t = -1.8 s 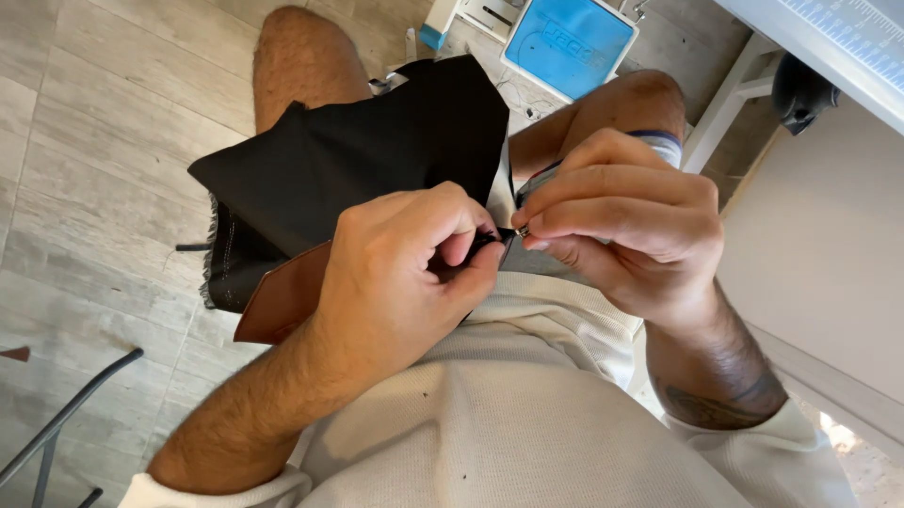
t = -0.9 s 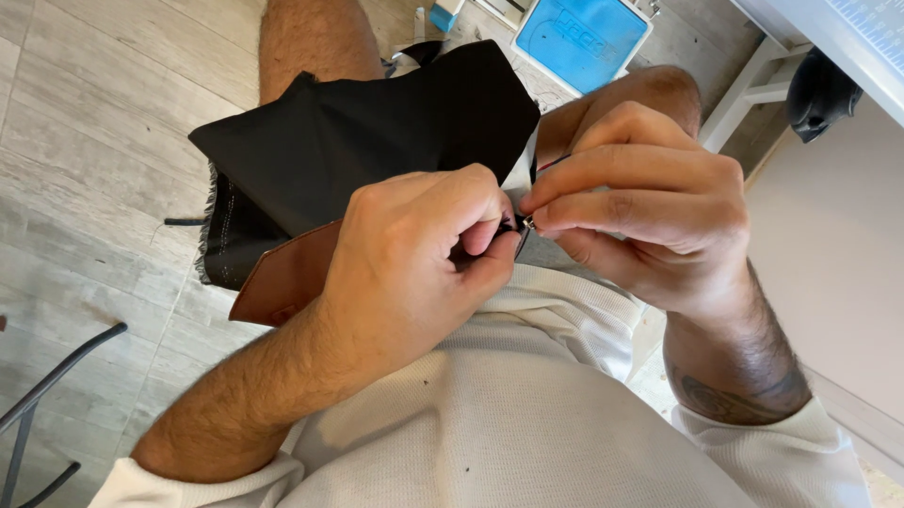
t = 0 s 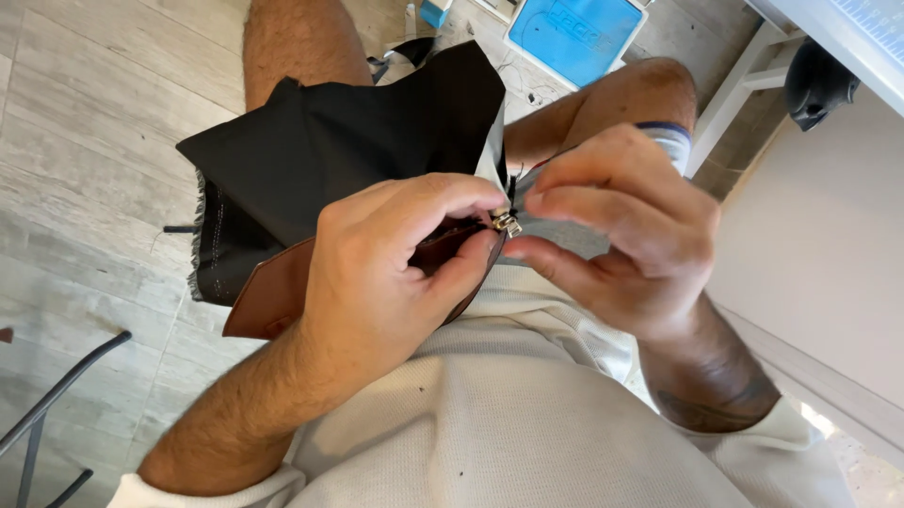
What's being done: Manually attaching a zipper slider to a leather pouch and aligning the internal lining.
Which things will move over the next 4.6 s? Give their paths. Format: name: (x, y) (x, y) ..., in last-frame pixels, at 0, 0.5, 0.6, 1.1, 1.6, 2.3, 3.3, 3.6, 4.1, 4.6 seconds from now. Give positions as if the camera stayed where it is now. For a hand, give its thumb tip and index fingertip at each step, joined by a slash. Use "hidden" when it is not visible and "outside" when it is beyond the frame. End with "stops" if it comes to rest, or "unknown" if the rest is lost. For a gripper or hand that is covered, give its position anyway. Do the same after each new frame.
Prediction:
brown leather pouch with black lining: (328, 181) (327, 180) (329, 178) (332, 181) (334, 180) (338, 182) (346, 183) (345, 184) (354, 190) (349, 191)
silver zipper slider: (506, 222) (502, 223) (499, 225) (496, 235) (491, 236) (507, 263) (503, 256) stops
left hand: (486, 221)/(500, 208) (475, 216)/(476, 247) (483, 211)/(481, 243) (483, 228)/(480, 208) (486, 229)/(485, 221) (502, 249)/(515, 243) (496, 250)/(498, 198) (495, 251)/(492, 182) (491, 250)/(497, 226) (487, 248)/(503, 229)
right hand: (497, 256)/(532, 209) (518, 212)/(518, 232) (513, 215)/(515, 231) (519, 218)/(510, 236) (508, 225)/(510, 238) (506, 252)/(511, 241) (509, 242)/(510, 240) (506, 250)/(505, 237) (504, 254)/(500, 244) (507, 247)/(514, 240)

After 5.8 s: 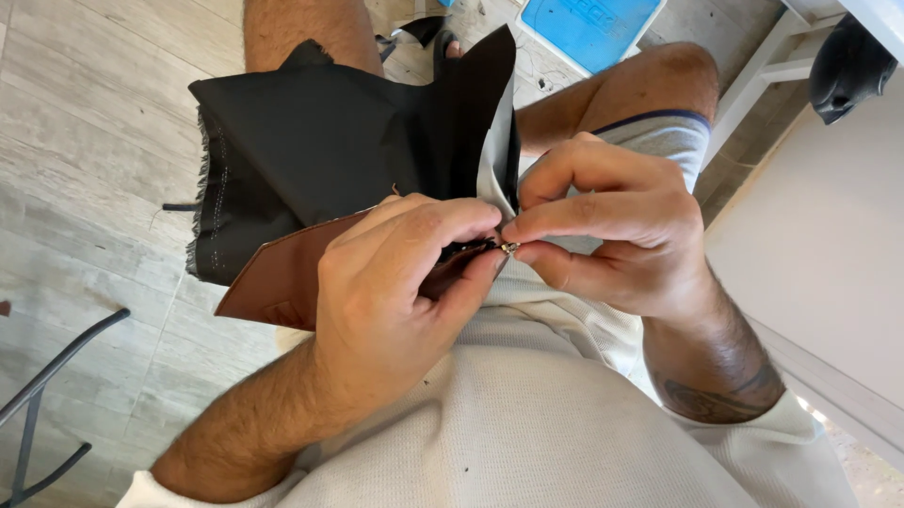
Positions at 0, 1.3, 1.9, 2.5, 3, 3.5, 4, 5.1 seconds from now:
brown leather pouch with black lining: (346, 172) (355, 159) (346, 157) (334, 157) (330, 155) (325, 155) (330, 153) (321, 163)
silver zipper slider: (508, 248) (509, 235) (510, 241) (494, 263) (489, 268) (482, 268) (476, 269) (458, 261)
left hand: (494, 232)/(493, 230) (498, 236)/(489, 197) (484, 250)/(487, 193) (470, 266)/(492, 217) (463, 265)/(487, 224) (479, 306)/(474, 169) (470, 282)/(483, 185) (443, 255)/(467, 216)
right hand: (512, 242)/(505, 232) (518, 225)/(515, 217) (518, 219)/(512, 228) (498, 241)/(503, 251) (486, 248)/(491, 255) (478, 250)/(480, 259) (473, 244)/(471, 253) (471, 256)/(473, 261)

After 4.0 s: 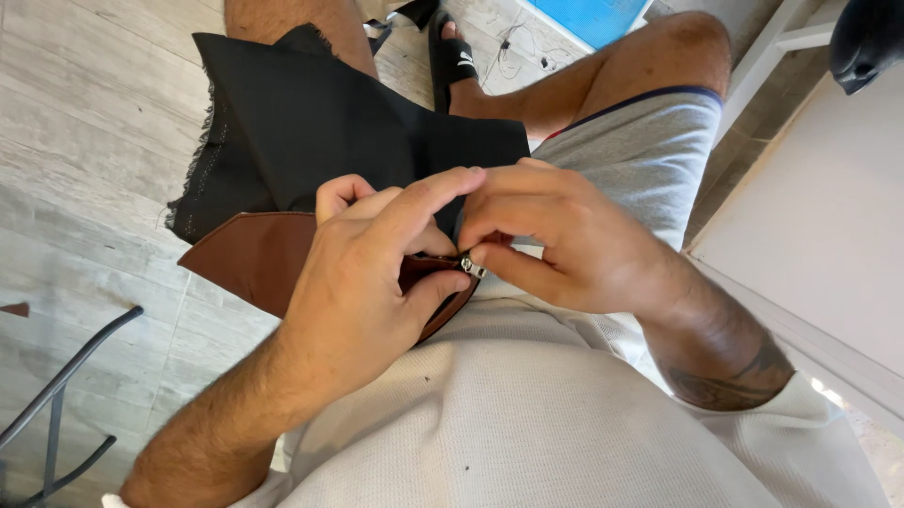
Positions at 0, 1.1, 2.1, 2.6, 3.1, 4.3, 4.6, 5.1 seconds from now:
brown leather pouch with black lining: (314, 152) (305, 164) (306, 176) (300, 172) (305, 179) (325, 262) (327, 263) (289, 180)
silver zipper slider: (472, 267) (453, 260) (446, 261) (449, 270) (442, 272) (439, 283) (442, 279) (444, 271)
left hand: (468, 279)/(476, 179) (439, 253)/(460, 212) (435, 234)/(443, 237) (463, 235)/(452, 252) (467, 240)/(475, 248) (480, 267)/(444, 272) (462, 271)/(468, 282) (470, 252)/(463, 259)
right hand: (468, 241)/(466, 251) (465, 255)/(468, 259) (455, 261)/(458, 265) (457, 253)/(469, 265) (450, 268)/(460, 276) (443, 276)/(465, 289) (446, 274)/(468, 284) (446, 271)/(459, 280)

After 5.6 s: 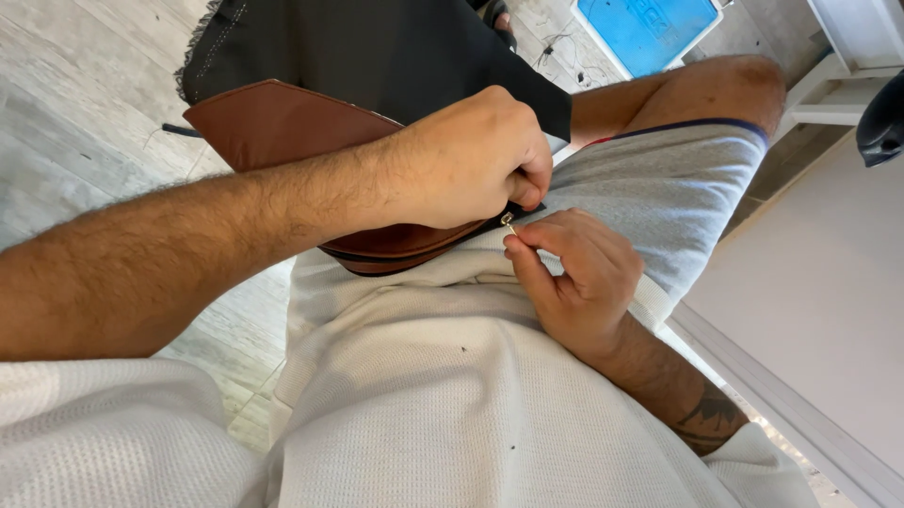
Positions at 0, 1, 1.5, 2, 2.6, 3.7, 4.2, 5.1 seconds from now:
brown leather pouch with black lining: (346, 120) (481, 57) hidden hidden outside (596, 21) (368, 34) outside
silver zipper slider: (508, 222) (437, 265) (555, 345) (701, 309) hidden outside outside (634, 124)
right hand: (505, 229)/(518, 242) (446, 276)/(467, 281) (568, 347)/(590, 360) (622, 252)/(623, 210) outside outside (635, 78)/(644, 73) outside

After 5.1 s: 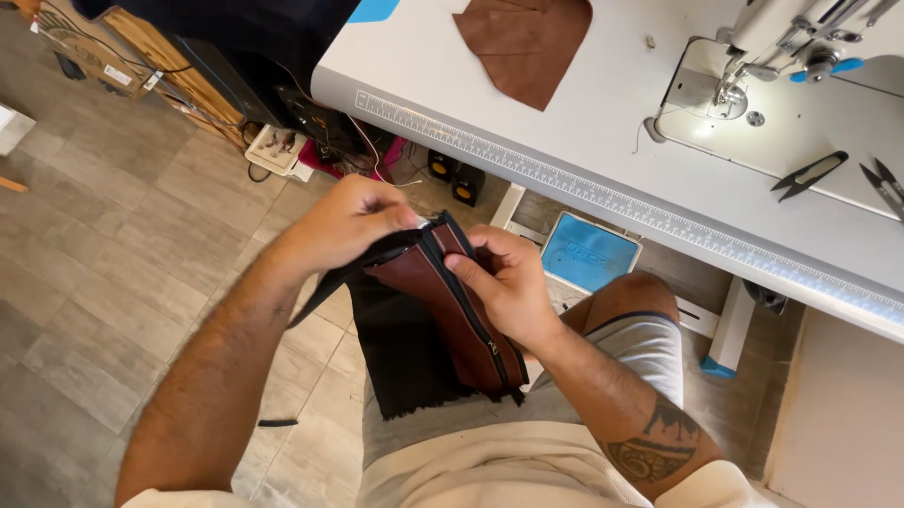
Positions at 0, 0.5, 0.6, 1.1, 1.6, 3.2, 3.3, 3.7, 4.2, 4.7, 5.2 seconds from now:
brown leather pouch with black lining: (431, 317) (439, 303) (454, 304) (469, 299) (439, 289) (455, 344) (459, 347) (463, 321) (481, 342) (429, 284) (422, 283)
silver zipper slider: (493, 347) (497, 342) hidden hidden hidden (485, 381) (486, 385) hidden hidden hidden hidden
silver zipper slider: (650, 42) (650, 42) (650, 42) (650, 42) hidden hidden hidden (530, 296) (511, 297) (498, 302) (496, 311)
left hand: (425, 216)/(389, 245) (454, 237)/(436, 232) (462, 247)/(450, 238) (471, 254)/(479, 249) (419, 276)/(419, 257) (466, 294)/(475, 294) (476, 303)/(481, 300) (490, 315)/(495, 317) (485, 308)/(488, 325) (485, 320)/(489, 327) (489, 323)/(482, 331)
right hand: (443, 260)/(450, 258) (447, 256)/(454, 258) (461, 257)/(469, 259) (488, 278)/(490, 263) (647, 60)/(653, 30) unknown

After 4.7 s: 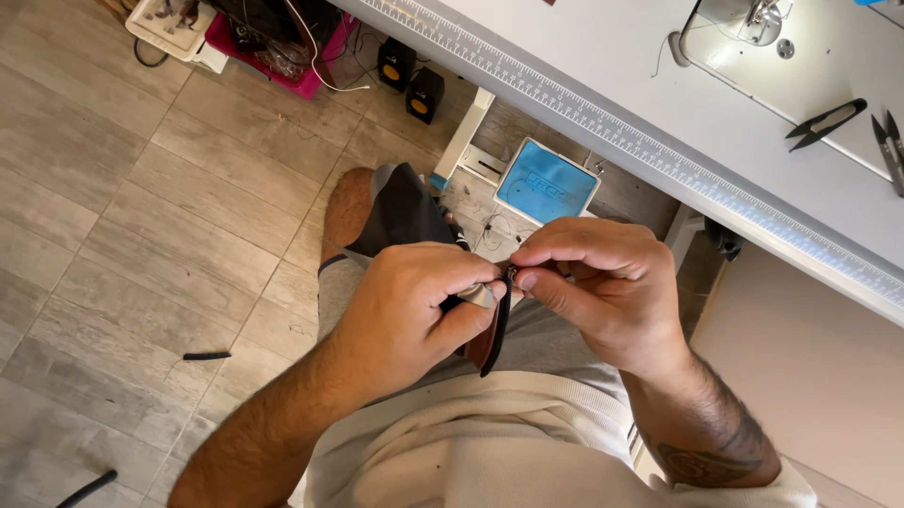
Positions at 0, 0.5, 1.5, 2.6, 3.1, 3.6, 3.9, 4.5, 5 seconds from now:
brown leather pouch with black lining: (417, 240) (405, 236) (408, 234) (382, 236) (374, 231) (366, 226) (451, 331) (503, 396) (422, 278)
silver zipper slider: hidden hidden hidden hidden hidden hidden (506, 359) (516, 443) hidden
silver zipper slider: (513, 271) (493, 276) (504, 275) (401, 258) (397, 261) (394, 263) (420, 292) outside hidden
curved brown leather piece with black edge: outside outside outside outside outside outside outside (582, 309) (602, 349)
left hand: (491, 291)/(494, 298) (493, 293)/(482, 301) (501, 282)/(477, 299) (393, 281)/(387, 299) unknown
right hand: (513, 278)/(516, 266) (508, 275)/(505, 270) (514, 286)/(523, 267) outside outside outside outside (670, 315)/(704, 243) (599, 343)/(586, 310)

